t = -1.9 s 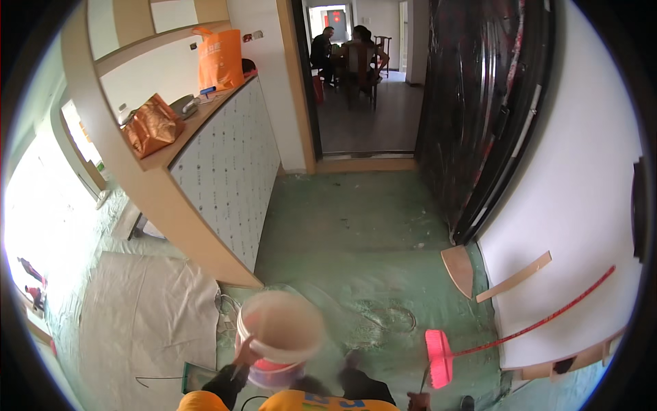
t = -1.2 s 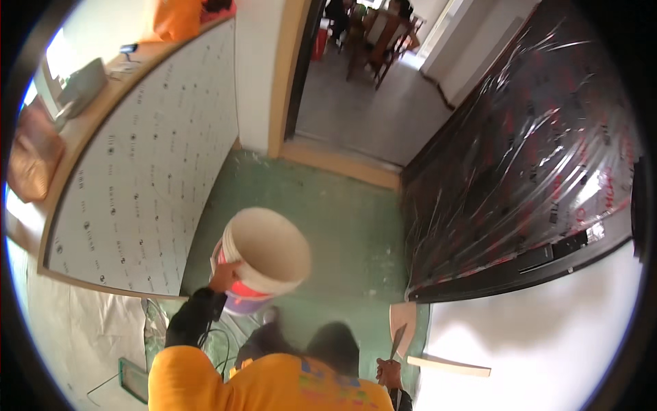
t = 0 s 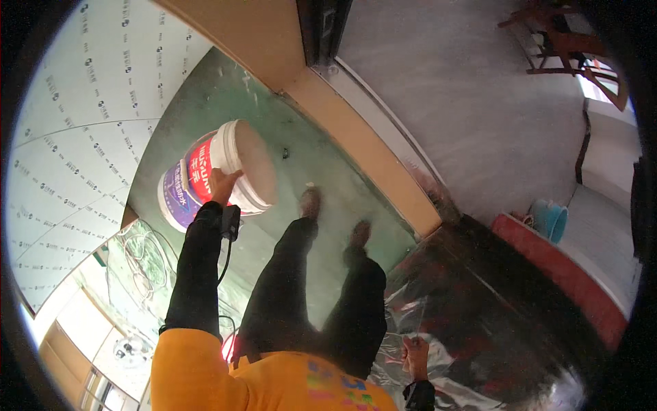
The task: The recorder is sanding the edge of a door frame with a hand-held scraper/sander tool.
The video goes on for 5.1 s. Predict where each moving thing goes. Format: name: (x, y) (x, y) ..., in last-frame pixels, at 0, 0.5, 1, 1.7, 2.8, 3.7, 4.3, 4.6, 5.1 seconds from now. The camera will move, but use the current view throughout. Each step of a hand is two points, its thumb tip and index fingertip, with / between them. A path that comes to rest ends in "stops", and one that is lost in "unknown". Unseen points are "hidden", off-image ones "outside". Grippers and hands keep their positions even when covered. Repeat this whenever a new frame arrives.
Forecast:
white plastic bucket with red and purple label: (217, 175) (286, 155) (284, 164) (274, 180) (246, 151) (302, 113) (299, 115) (302, 107) (297, 119)
metal scraper with wooden handle: (416, 334) (467, 242) (367, 125) (305, 109) (333, 110) (342, 122) (360, 130) (358, 100) (359, 102)
left hand: (240, 174)/(225, 178) (292, 142)/(276, 155) (327, 154)/(313, 157) (321, 245)/(328, 242) (263, 201)/(247, 190) (263, 167)/(240, 151) (255, 157)/(236, 144) (261, 155)/(250, 146) (275, 173)/(267, 163)
right hand: (406, 338)/(407, 343) (455, 256)/(457, 261) (353, 150)/(359, 147) (316, 130)/(325, 118) (326, 109)/(338, 112) (344, 125)/(341, 134) (363, 138)/(359, 147) (345, 120)/(346, 124) (345, 124)/(354, 130)

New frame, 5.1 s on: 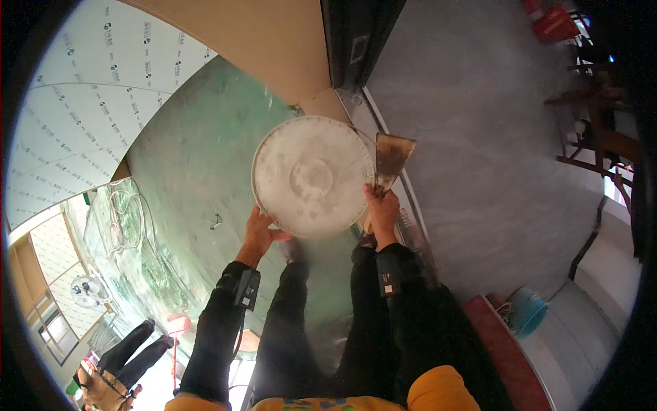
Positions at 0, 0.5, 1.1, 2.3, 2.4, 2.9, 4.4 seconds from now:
metal scraper with wooden handle: (389, 167) (437, 264) (460, 155) hidden hidden hidden hidden
left hand: (273, 213)/(269, 195) (249, 216)/(250, 217) (233, 300)/(243, 285) unknown
right hand: (365, 187)/(372, 194) (420, 282)/(424, 279) (442, 224)/(437, 217) unknown

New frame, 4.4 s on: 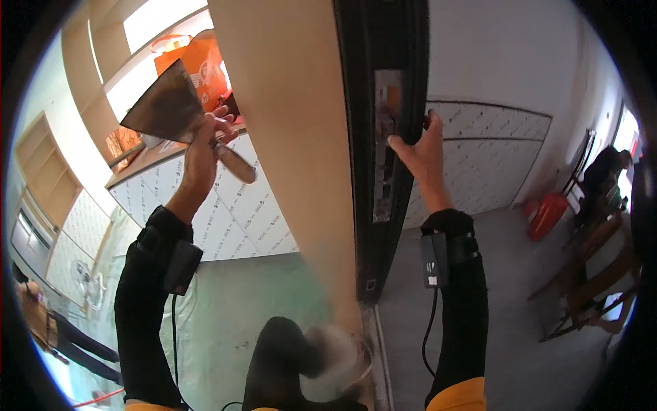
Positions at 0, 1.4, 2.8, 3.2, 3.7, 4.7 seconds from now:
metal scraper with wooden handle: (180, 115) (186, 111) (252, 27) outside hidden hidden
left hand: (209, 107)/(227, 121) (212, 102)/(220, 122) (261, 16)/(298, 18) outside unknown
right hand: (394, 139)/(426, 116) (402, 164)/(422, 150) (370, 146)/(395, 135) outside unknown

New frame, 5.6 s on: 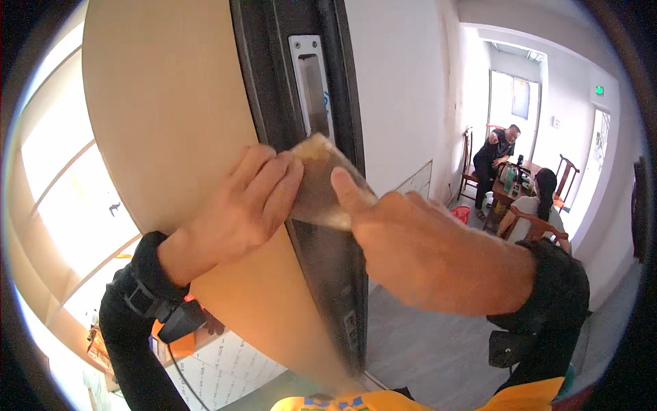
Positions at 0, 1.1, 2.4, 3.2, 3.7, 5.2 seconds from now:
metal scraper with wooden handle: (331, 190) (329, 192) (384, 222) (304, 224) (304, 222) (307, 218)
left hand: (281, 199)/(296, 160) (281, 201)/(295, 161) (265, 124)/(304, 121) (321, 269)/(310, 207) (321, 253)/(311, 204) (315, 249)/(318, 213)
right hand: (384, 237)/(357, 173) (381, 232)/(357, 169) (363, 225)/(361, 225) (335, 253)/(331, 193) (341, 261)/(333, 196) (333, 263)/(339, 200)

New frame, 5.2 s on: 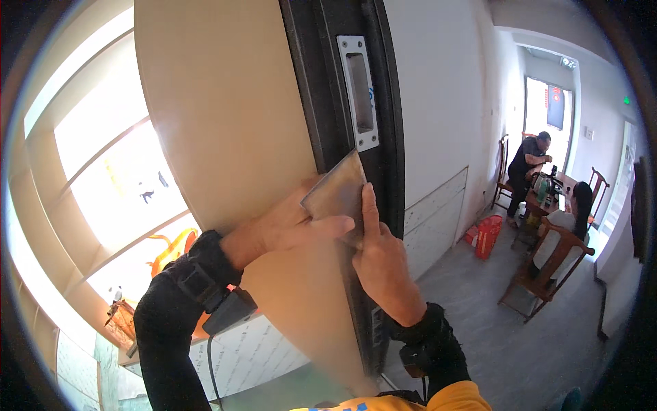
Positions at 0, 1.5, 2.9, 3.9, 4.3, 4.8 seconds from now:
metal scraper with wooden handle: (344, 200) (405, 175) hidden hidden (365, 181) (390, 217)
left hand: (350, 225)/(354, 196) (393, 217)/(390, 205) (266, 243)/(258, 240) (267, 251)/(260, 252) (302, 269)/(295, 268) (300, 289)/(291, 282)
right hand: (365, 248)/(374, 186) (391, 206)/(365, 149) (251, 260)/(243, 237) (266, 243)/(259, 240) (337, 207)/(328, 204) (371, 227)/(354, 221)

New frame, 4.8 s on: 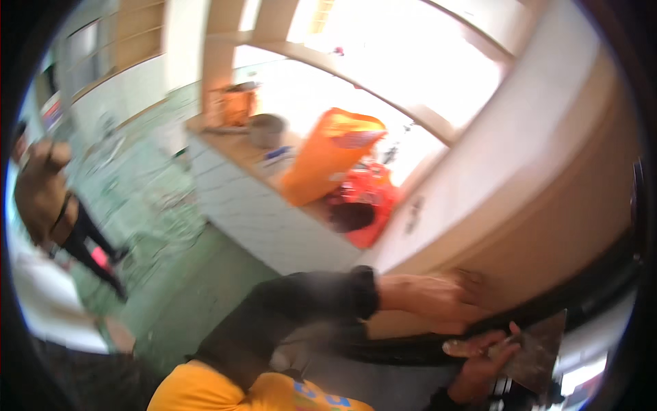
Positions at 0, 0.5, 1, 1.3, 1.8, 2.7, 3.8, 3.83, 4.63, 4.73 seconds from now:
metal scraper with wooden handle: (526, 351) (515, 385) (531, 378) (512, 372) (589, 327) (582, 317) (549, 329) (550, 327) (556, 318) (557, 318)
left hand: (460, 330)/(461, 317) (434, 317)/(436, 312) (441, 312)/(450, 315) (435, 306)/(444, 311) (446, 319)/(441, 313) (515, 340)/(511, 337) (559, 337)/(559, 330) (560, 337)/(561, 329) (554, 326)/(555, 324) (554, 322)/(553, 323)
right hand: (515, 342)/(509, 320) (506, 381)/(488, 386) (517, 376)/(500, 379) (500, 373)/(502, 365) (574, 364)/(601, 332) (569, 349)/(592, 335) (532, 353)/(567, 339) (533, 353)/(568, 339) (539, 356)/(572, 336) (540, 356)/(572, 336)

